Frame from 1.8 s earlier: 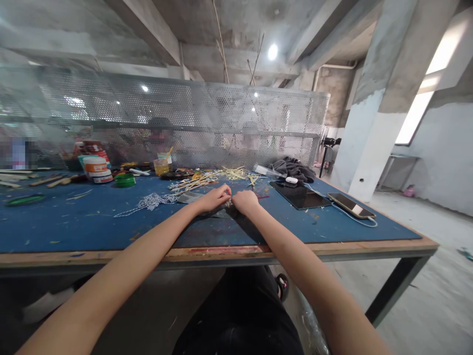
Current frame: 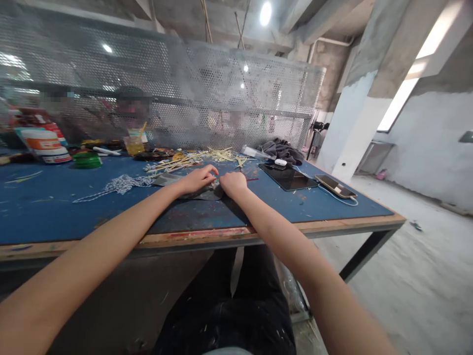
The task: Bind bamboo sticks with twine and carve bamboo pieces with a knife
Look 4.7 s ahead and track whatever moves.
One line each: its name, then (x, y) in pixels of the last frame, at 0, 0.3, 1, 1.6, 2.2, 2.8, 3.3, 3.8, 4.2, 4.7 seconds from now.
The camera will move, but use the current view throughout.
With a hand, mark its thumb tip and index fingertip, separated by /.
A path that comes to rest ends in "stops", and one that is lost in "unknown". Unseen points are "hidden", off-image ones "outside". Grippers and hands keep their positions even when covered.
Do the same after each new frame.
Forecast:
red-handled carving knife: hidden (239, 182) (235, 182) (231, 183) (229, 184) stops
left hand: (218, 178)/(217, 177) (216, 178)/(217, 175) (216, 178)/(217, 176) (214, 179)/(216, 176) (213, 180)/(213, 177) (214, 180)/(208, 176) stops

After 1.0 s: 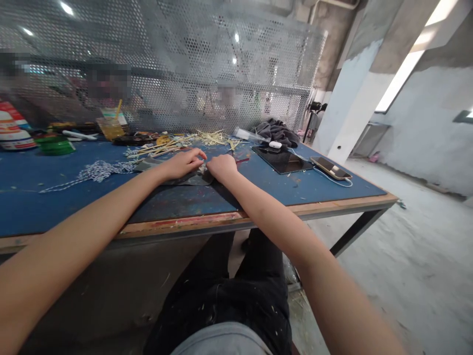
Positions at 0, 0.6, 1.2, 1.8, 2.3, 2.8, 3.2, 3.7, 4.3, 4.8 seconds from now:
small pale bamboo piece: (202, 169) (198, 170) (197, 171) (193, 170) stops
left hand: (203, 163)/(205, 161) (200, 164)/(203, 161) (200, 165)/(200, 163) (200, 165)/(194, 161) (199, 164)/(193, 161) (199, 166)/(192, 162) (200, 166)/(194, 163) stops

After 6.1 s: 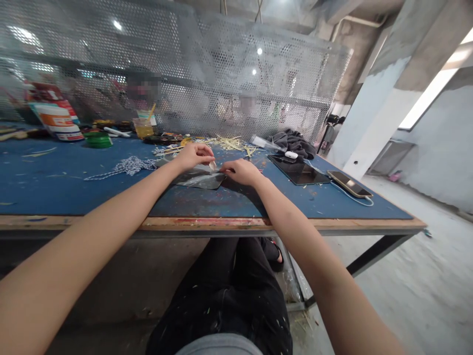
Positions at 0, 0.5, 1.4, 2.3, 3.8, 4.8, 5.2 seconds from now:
right hand: (226, 171)/(220, 172) (221, 174)/(221, 171) (221, 172)/(220, 169) (220, 172)/(216, 172) (219, 179)/(220, 174) (220, 173)/(221, 169) (219, 179)/(221, 174)

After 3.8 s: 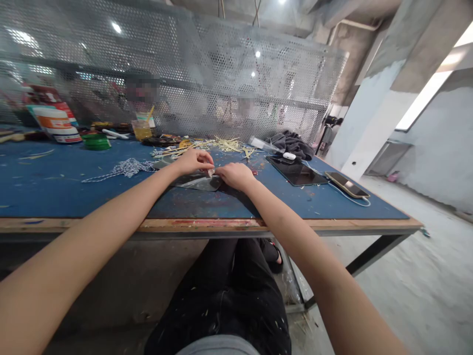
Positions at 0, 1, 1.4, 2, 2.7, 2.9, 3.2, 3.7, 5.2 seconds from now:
right hand: (218, 181)/(219, 175) (219, 175)/(220, 170) (217, 181)/(219, 175) (217, 183)/(219, 177) (219, 172)/(213, 170) (219, 176)/(216, 174) (217, 181)/(218, 175) (217, 172)/(210, 169) (215, 182)/(217, 173)

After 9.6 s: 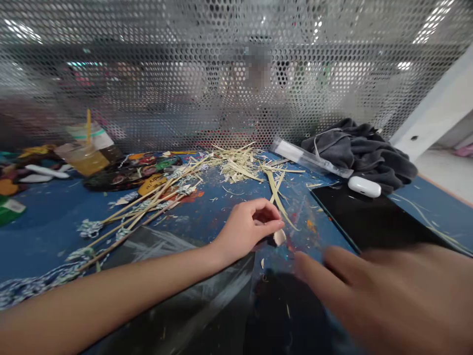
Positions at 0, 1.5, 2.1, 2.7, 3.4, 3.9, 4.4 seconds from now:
red-handled carving knife: hidden (304, 243) (303, 237) (303, 233) (301, 234) (302, 237) (305, 241)
left hand: (287, 226)/(281, 225) (288, 231)/(279, 229) (289, 230)/(279, 229) (289, 229)/(279, 229) (288, 228)/(279, 228) (288, 229)/(273, 227) (286, 230)/(271, 228)

